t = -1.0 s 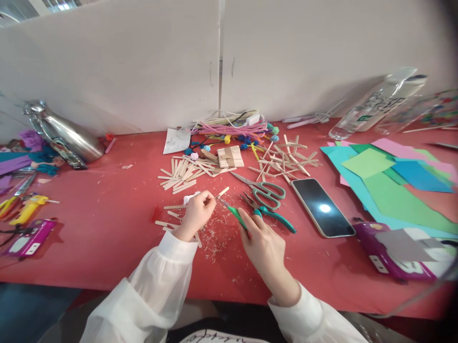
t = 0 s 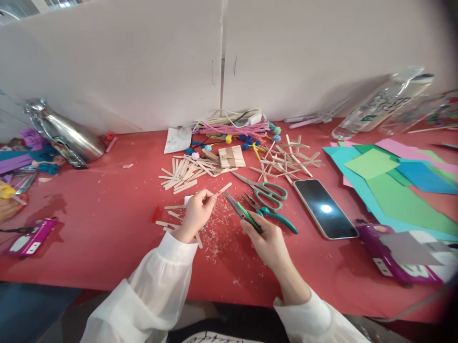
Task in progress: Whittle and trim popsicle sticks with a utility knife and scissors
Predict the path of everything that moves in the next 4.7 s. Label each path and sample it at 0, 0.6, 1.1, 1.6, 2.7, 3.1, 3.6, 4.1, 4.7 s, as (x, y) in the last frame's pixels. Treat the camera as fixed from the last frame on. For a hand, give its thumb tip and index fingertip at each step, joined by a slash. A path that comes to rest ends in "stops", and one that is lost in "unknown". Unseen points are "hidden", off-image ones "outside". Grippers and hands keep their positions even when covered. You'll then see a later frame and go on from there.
green utility knife: (244, 213) (243, 212) (242, 210) (240, 212) (235, 221) stops
whittled popsicle stick: (223, 190) (224, 190) (221, 187) (223, 188) (219, 179) (225, 182) (219, 183) (234, 199) (214, 180)
notched wooden stick piece: hidden hidden hidden hidden hidden (279, 168) (233, 200) (239, 210) (232, 188)
left hand: (214, 197)/(211, 205) (216, 197)/(213, 205) (215, 195)/(214, 204) (219, 196)/(217, 205) (215, 187)/(215, 191) (224, 186)/(219, 195) (218, 187)/(219, 193) (232, 199)/(232, 206) (217, 188)/(214, 189)
right hand: (243, 220)/(241, 215) (243, 220)/(244, 227) (243, 220)/(241, 220) (241, 219)/(239, 225) (260, 194)/(259, 186) (269, 173)/(270, 171) (247, 199)/(243, 204) (245, 188)/(244, 188) (249, 188)/(247, 190)

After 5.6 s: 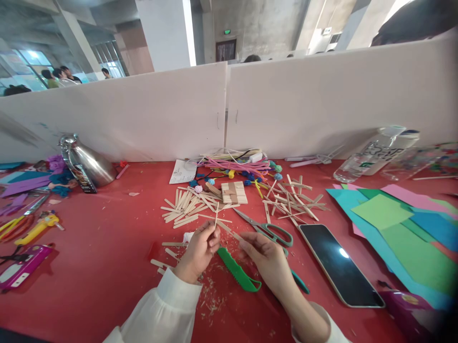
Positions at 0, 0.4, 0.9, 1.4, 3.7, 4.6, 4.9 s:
whittled popsicle stick: (216, 217) (220, 219) (218, 223) (230, 231) (217, 226) (217, 222) (216, 222)
notched wooden stick piece: (230, 231) (232, 231) (247, 218) (246, 221) (222, 245) (234, 239) (233, 237)
left hand: (218, 225)/(213, 232) (219, 227)/(214, 233) (217, 226)/(214, 235) (229, 233)/(220, 243) (218, 227)/(221, 228) (220, 231)/(209, 239) (220, 233)/(209, 241)
right hand: (241, 239)/(241, 239) (242, 237)/(242, 240) (255, 234)/(247, 226) (241, 238)/(238, 233) (262, 341)/(255, 334) (246, 243)/(242, 250) (246, 242)/(245, 251)

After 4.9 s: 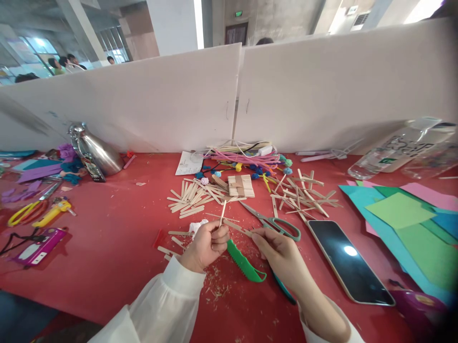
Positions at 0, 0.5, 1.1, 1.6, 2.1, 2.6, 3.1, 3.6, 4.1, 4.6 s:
whittled popsicle stick: (223, 213) (224, 213) (224, 212) (224, 214) (224, 213) (223, 212) (225, 212) (225, 214) (227, 215) (232, 225)
notched wooden stick piece: (239, 229) (238, 228) (235, 227) (236, 227) (234, 227) (232, 228) (233, 227) (231, 230) (234, 227) (248, 211)
left hand: (226, 224)/(214, 231) (226, 222)/(215, 229) (225, 220)/(217, 223) (224, 221)/(218, 224) (222, 222)/(215, 225) (221, 222)/(211, 226) (222, 222)/(212, 229) (221, 225)/(212, 231) (223, 217)/(223, 221) (232, 225)/(226, 235)
right hand: (253, 234)/(251, 243) (249, 233)/(247, 241) (245, 234)/(244, 238) (247, 235)/(245, 235) (243, 236)/(242, 239) (242, 238)/(242, 243) (244, 236)/(242, 244) (240, 235)/(239, 250) (246, 237)/(244, 242) (252, 232)/(244, 230)

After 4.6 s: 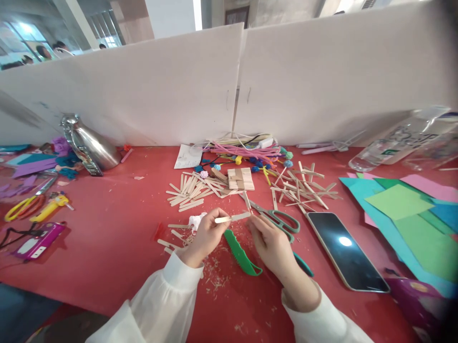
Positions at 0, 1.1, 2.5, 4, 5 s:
whittled popsicle stick: (232, 218) (236, 212) (222, 200) (229, 219) (234, 242)
notched wooden stick piece: (248, 204) (246, 217) (241, 231) stops
left hand: (232, 218)/(226, 227) (234, 220)/(233, 223) (223, 208)/(218, 211) (230, 218)/(227, 227) (234, 243)/(228, 244)
right hand: (252, 224)/(244, 222) (253, 228)/(245, 217) (274, 258)/(279, 240) (248, 222)/(241, 215) (244, 242)/(246, 254)

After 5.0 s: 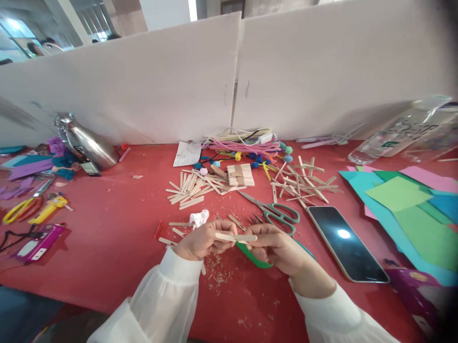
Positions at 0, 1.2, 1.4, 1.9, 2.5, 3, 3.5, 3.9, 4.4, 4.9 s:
gray-green scissors: (269, 211) (269, 211) (269, 211) (269, 208) (272, 209) (247, 247) (239, 245) (239, 244) (239, 250) (236, 255)
whittled popsicle stick: (235, 238) (233, 216) (232, 215) (225, 201) (226, 199) (210, 194) (210, 193) (212, 193) (211, 201) (207, 208)
left hand: (235, 240)/(230, 241) (232, 219)/(227, 225) (228, 217)/(223, 218) (224, 208)/(224, 206) (225, 208)/(224, 209) (216, 204)/(214, 204) (216, 204)/(217, 204) (217, 206)/(217, 197) (209, 201)/(215, 201) (208, 200)/(212, 207)
right hand: (245, 238)/(247, 250) (240, 225)/(238, 234) (242, 224)/(245, 238) (267, 215)/(262, 209) (275, 216)/(273, 206) (263, 268)/(237, 242) (244, 257)/(232, 245) (240, 251)/(231, 245) (230, 257)/(229, 249) (228, 260)/(228, 254)

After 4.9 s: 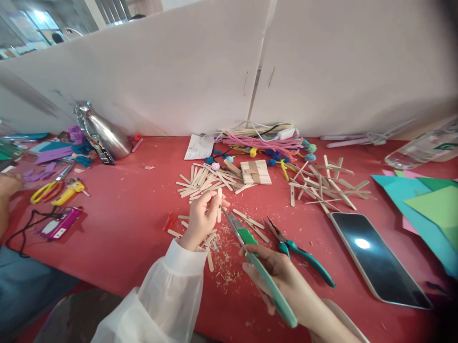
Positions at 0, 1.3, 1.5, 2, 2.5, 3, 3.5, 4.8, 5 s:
gray-green scissors: (250, 257) (248, 255) (247, 255) (245, 258) (246, 266) (246, 255) stops
whittled popsicle stick: (219, 204) (218, 206) (219, 206) (219, 207) (218, 207) (218, 206) (210, 198) (217, 206) (217, 205)
left hand: (221, 196)/(224, 203) (220, 193)/(219, 200) (219, 193)/(219, 198) (219, 193)/(218, 199) (219, 193)/(218, 199) (218, 193)/(218, 199) (208, 186)/(208, 191) (218, 192)/(217, 200) (218, 193)/(217, 200)
right hand: (240, 261)/(239, 253) (243, 258)/(234, 251) (239, 261)/(235, 251) (234, 264)/(231, 253) (234, 271)/(232, 260) (236, 260)/(237, 254) (245, 259)/(238, 254) (238, 256)/(234, 254) (238, 255)/(234, 250)

